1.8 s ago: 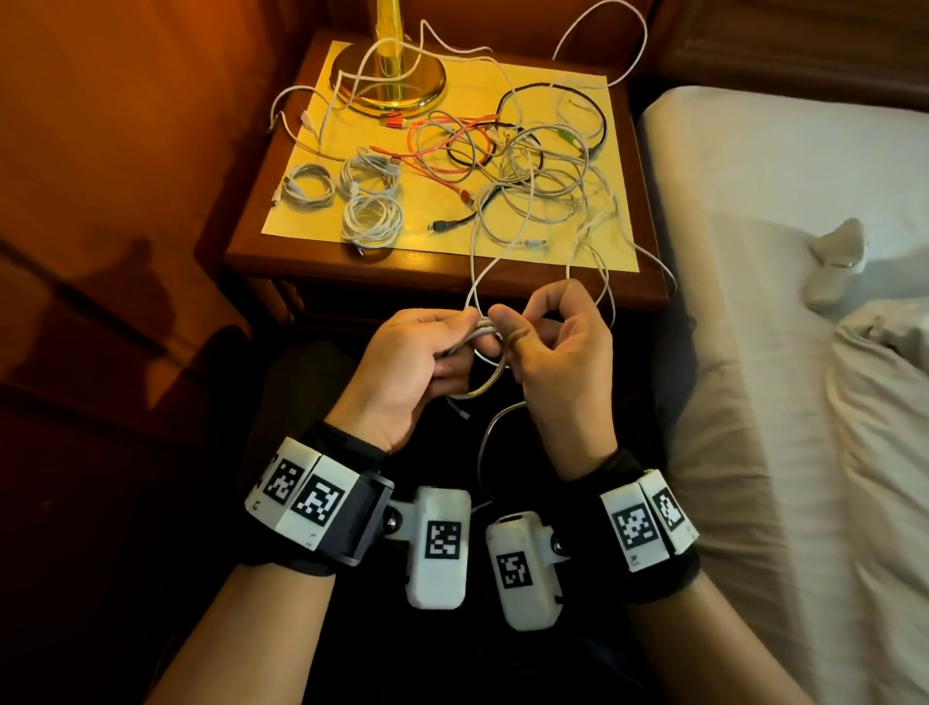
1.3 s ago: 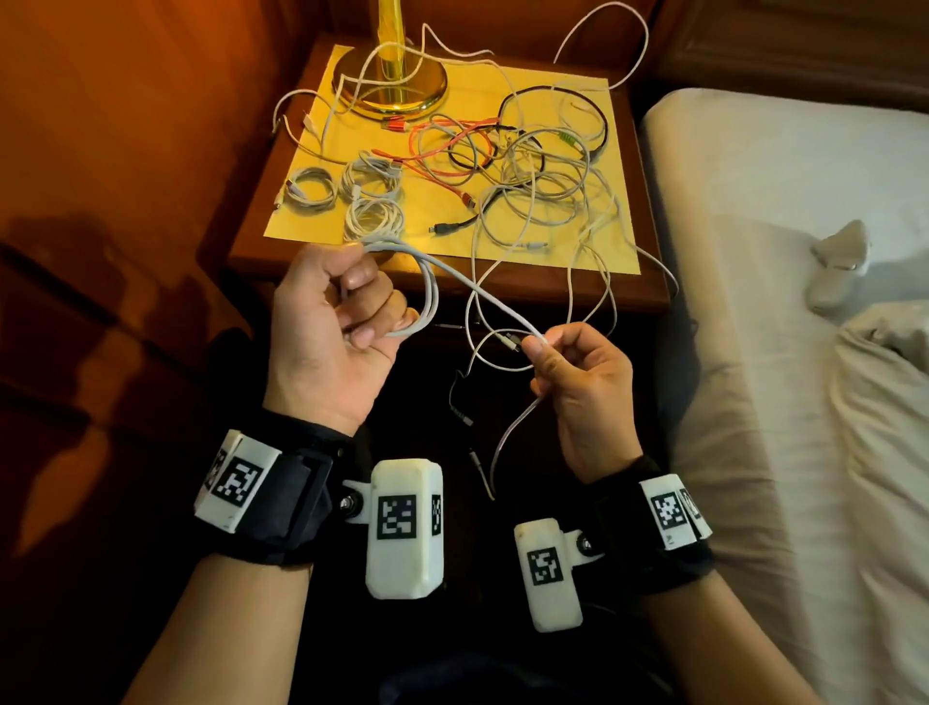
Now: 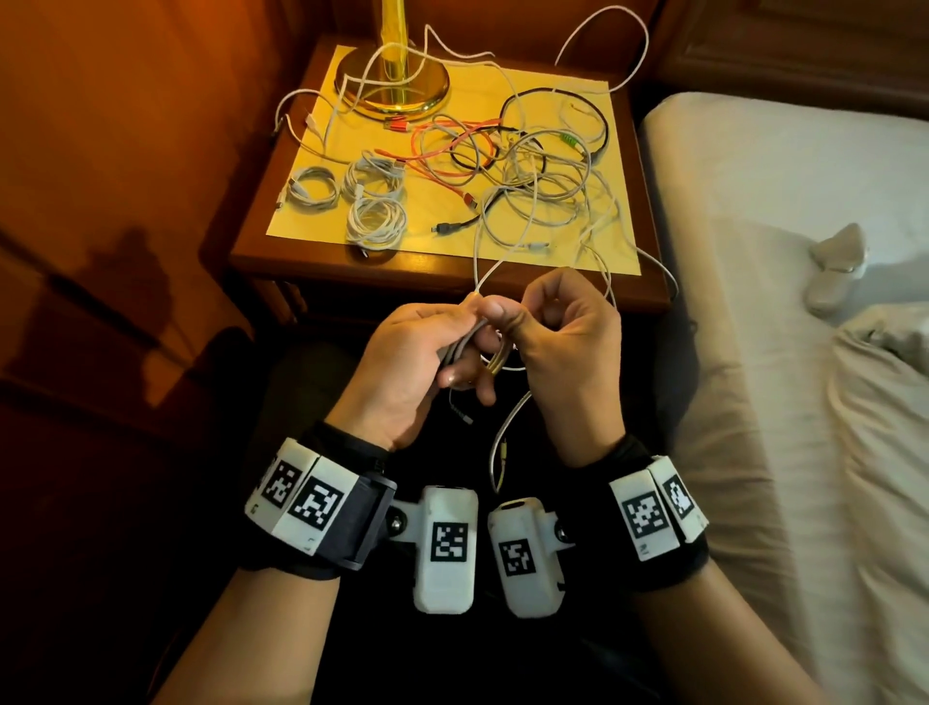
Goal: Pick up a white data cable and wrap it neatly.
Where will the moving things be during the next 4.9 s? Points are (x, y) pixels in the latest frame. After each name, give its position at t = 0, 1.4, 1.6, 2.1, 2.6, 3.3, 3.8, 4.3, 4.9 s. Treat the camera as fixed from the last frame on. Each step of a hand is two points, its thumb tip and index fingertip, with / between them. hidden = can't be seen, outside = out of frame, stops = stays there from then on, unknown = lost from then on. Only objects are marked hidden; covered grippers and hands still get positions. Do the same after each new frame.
white data cable: (476, 343) (450, 314) (465, 334) (465, 340) (477, 346) (465, 341) (473, 315) (475, 317) (477, 324)
left hand: (473, 301)/(493, 348) (433, 267)/(456, 315) (461, 297)/(478, 339) (468, 287)/(460, 325) (483, 319)/(492, 319) (457, 311)/(465, 331) (458, 286)/(471, 303) (462, 288)/(477, 313) (466, 293)/(478, 316)
right hand: (487, 296)/(531, 319) (469, 328)/(475, 345) (481, 309)/(499, 314) (488, 321)/(481, 351) (487, 325)/(493, 357) (513, 332)/(506, 325) (508, 285)/(474, 312) (495, 307)/(485, 330) (495, 315)/(483, 336)

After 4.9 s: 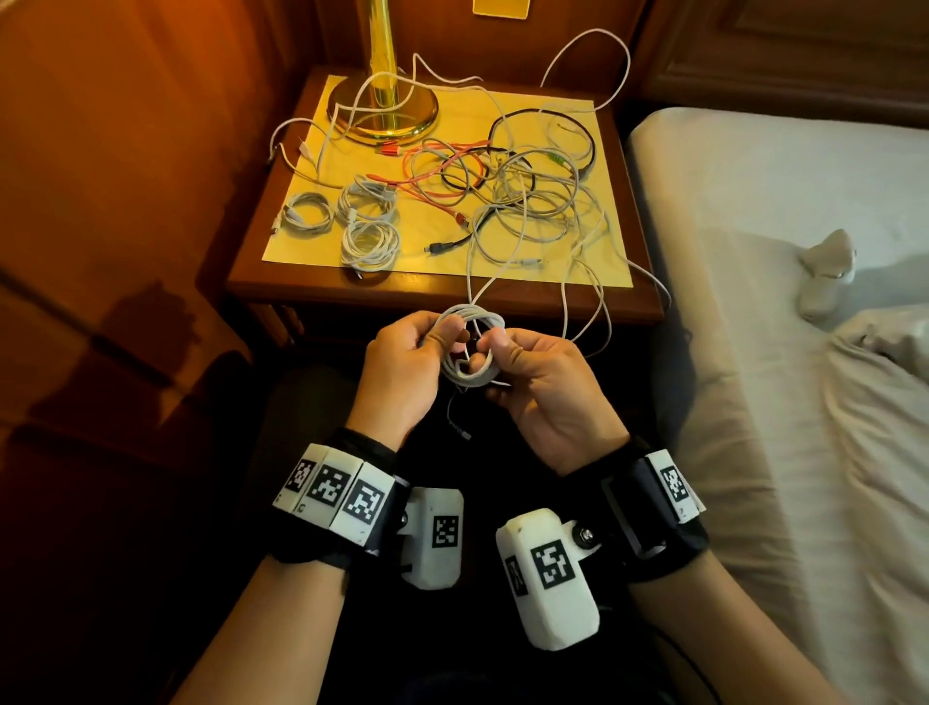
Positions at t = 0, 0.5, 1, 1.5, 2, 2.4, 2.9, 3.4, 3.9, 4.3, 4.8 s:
white data cable: (470, 343) (469, 336) (464, 329) (455, 306) (465, 311) (466, 321) (459, 312) (456, 324) (452, 324) (465, 315) (397, 257)
left hand: (458, 313)/(472, 334) (458, 300)/(467, 320) (441, 307)/(454, 323) (435, 282)/(444, 298) (442, 294)/(460, 314) (445, 299)/(461, 319) (443, 287)/(451, 329) (403, 273)/(466, 322) (413, 286)/(451, 301) (351, 240)/(361, 250) (239, 215)/(235, 254)
right hand: (488, 333)/(476, 355) (487, 357)/(488, 347) (528, 329)/(522, 352) (514, 319)/(505, 342) (490, 316)/(501, 324) (474, 338)/(470, 338) (479, 322)/(469, 332) (481, 318)/(483, 323) (473, 316)/(473, 318) (481, 310)/(478, 313) (397, 236)/(398, 239)

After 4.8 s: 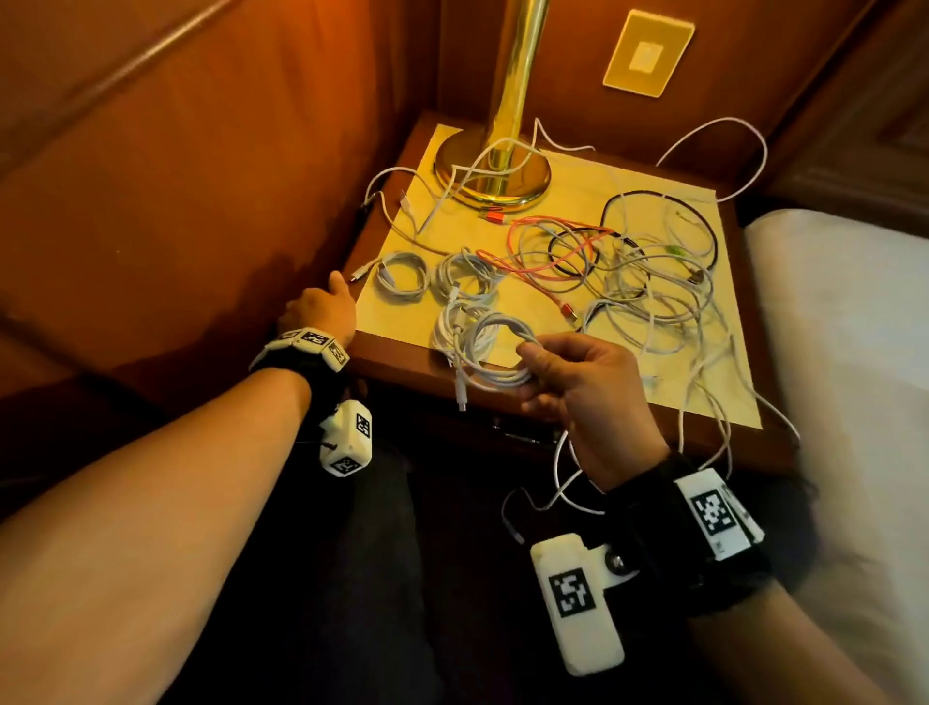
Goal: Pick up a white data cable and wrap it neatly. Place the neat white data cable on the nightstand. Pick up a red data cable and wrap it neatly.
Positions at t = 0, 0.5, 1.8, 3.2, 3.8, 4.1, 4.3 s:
white data cable: (496, 350) (394, 286) (401, 293) stops
red data cable: (543, 249) (543, 249) (537, 244) (825, 189) (783, 213) (893, 101) outside
left hand: (330, 272)/(315, 305) (322, 280)/(311, 310) (324, 281)/(315, 312) (679, 241)/(703, 194) (489, 200)/(482, 209) (596, 70)/(585, 92) outside
right hand: (520, 350)/(521, 355) (419, 294)/(412, 301) (568, 266)/(563, 265) outside outside outside outside

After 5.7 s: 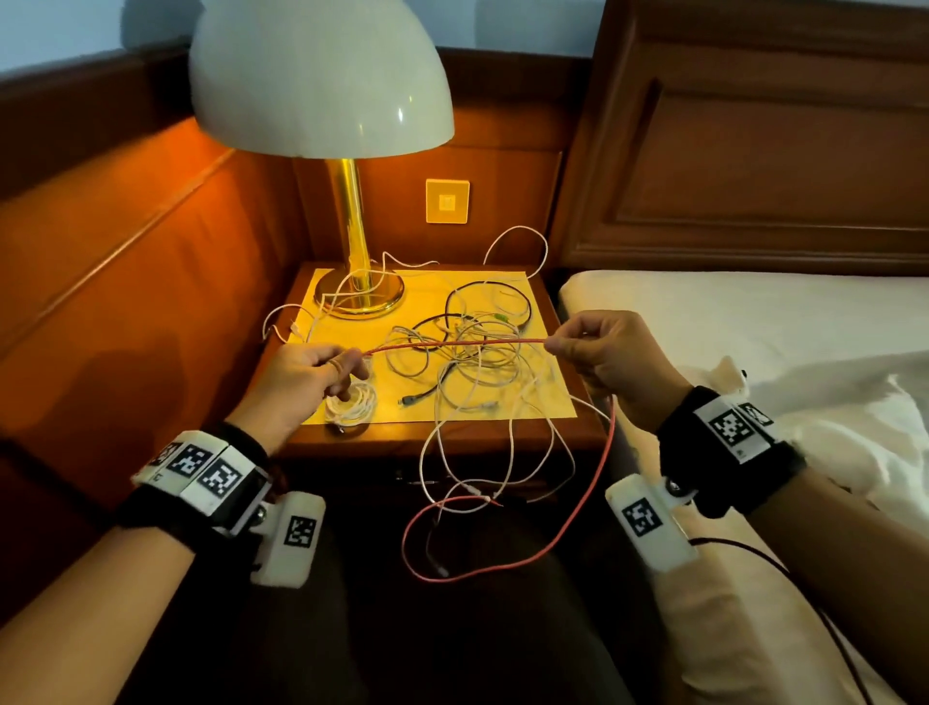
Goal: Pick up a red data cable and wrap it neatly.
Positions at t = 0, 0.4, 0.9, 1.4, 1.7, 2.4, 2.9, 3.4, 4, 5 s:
red data cable: (486, 342) (451, 352) (443, 391) (427, 434) (430, 427) (450, 495) (402, 467) (386, 446) (456, 479) (399, 478)
left hand: (358, 349)/(364, 377) (317, 377)/(348, 372) (361, 403)/(381, 408) (401, 417)/(426, 417) (410, 419)/(431, 433) (431, 453)/(449, 486) (369, 442)/(365, 473) (348, 431)/(375, 443) (449, 461)/(468, 489) (363, 453)/(361, 481)
right hand: (545, 342)/(553, 352) (532, 375)/(545, 380) (504, 455)/(512, 470) (456, 469)/(464, 489) (454, 441)/(458, 467) (473, 456)/(458, 493) (484, 472)/(480, 490) (460, 511)/(471, 529) (465, 478)/(472, 501) (491, 494)/(489, 505)

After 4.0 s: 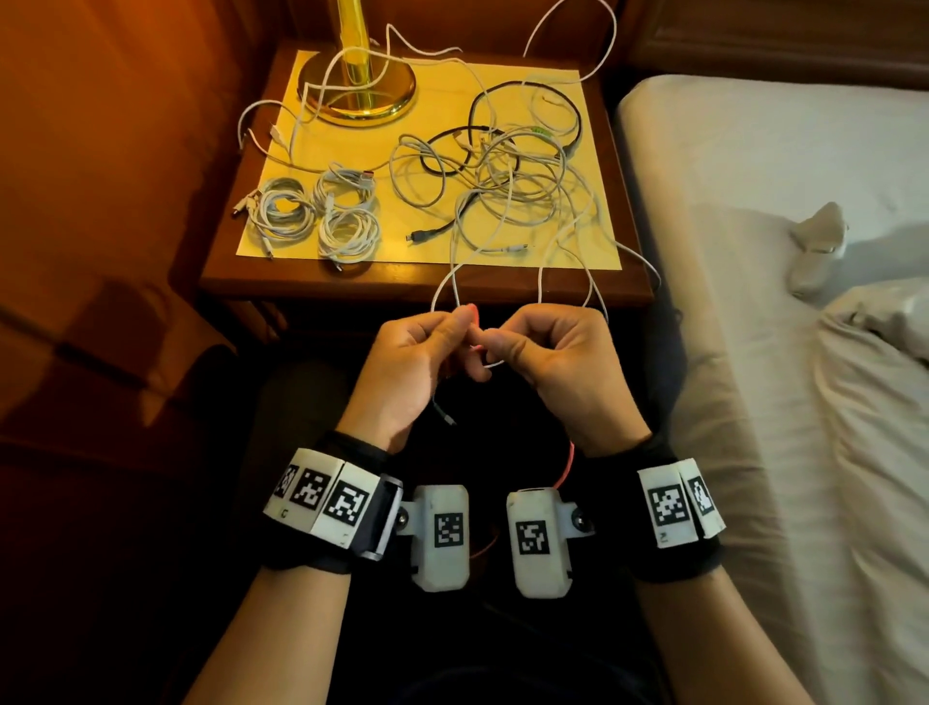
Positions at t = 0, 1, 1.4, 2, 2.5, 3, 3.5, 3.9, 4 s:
red data cable: (475, 334) (404, 328) (413, 313) (399, 295) (408, 312) (461, 356) (423, 337) (359, 299) (363, 295)
left hand: (467, 312)/(488, 347) (359, 295)/(356, 329) (378, 291)/(400, 317) (351, 280)/(372, 301) (389, 290)/(404, 316) (452, 330)/(462, 368) (401, 315)/(373, 345) (313, 272)/(325, 309) (325, 270)/(351, 306)
right hand: (486, 334)/(493, 361) (514, 352)/(511, 365) (445, 397)/(448, 406) (502, 359)/(507, 371) (436, 387)/(441, 419) (454, 328)/(474, 338) (493, 343)/(502, 354) (482, 360)/(488, 370) (461, 375)/(469, 384)

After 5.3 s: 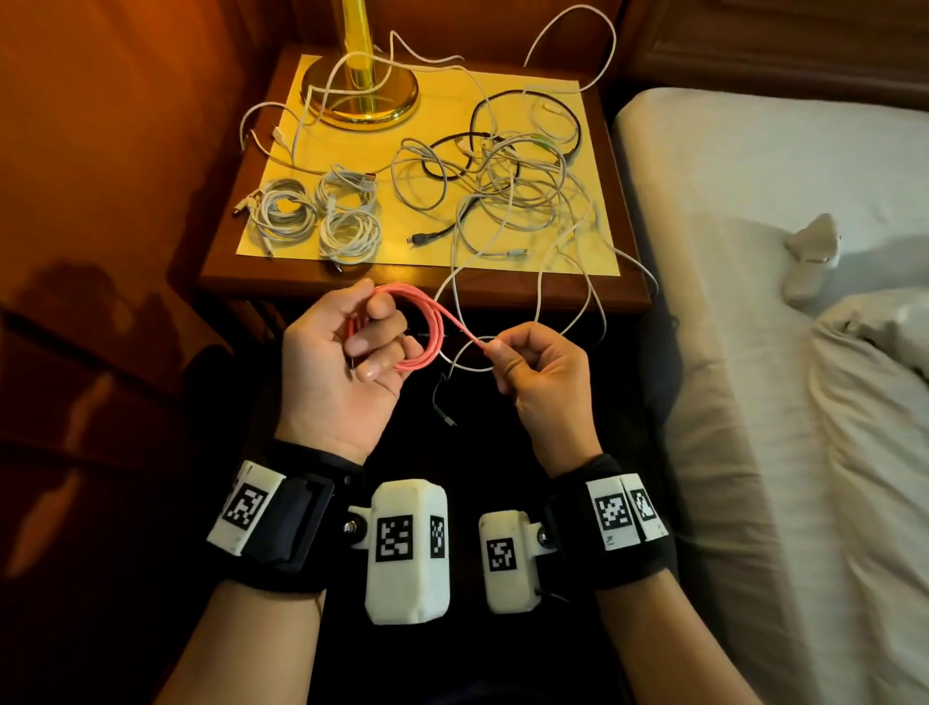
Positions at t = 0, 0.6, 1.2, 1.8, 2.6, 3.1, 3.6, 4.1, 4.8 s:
red data cable: (406, 326) (401, 348) (436, 407) (469, 382) (480, 393) (452, 358) (456, 356) stops
left hand: (369, 284)/(375, 316) (387, 299)/(410, 325) (452, 343)/(442, 397) (471, 335)/(483, 329) (473, 371)/(487, 367) (439, 332)/(449, 335) (447, 334)/(442, 318) (451, 350)/(452, 330) (453, 348)/(452, 330)
right hand: (494, 342)/(491, 354) (433, 387)/(415, 384) (430, 385)/(431, 385) (481, 325)/(494, 376) (502, 330)/(500, 328) (472, 361)/(453, 349) (465, 366)/(462, 354) (476, 364)/(471, 359) (470, 354)/(476, 386)

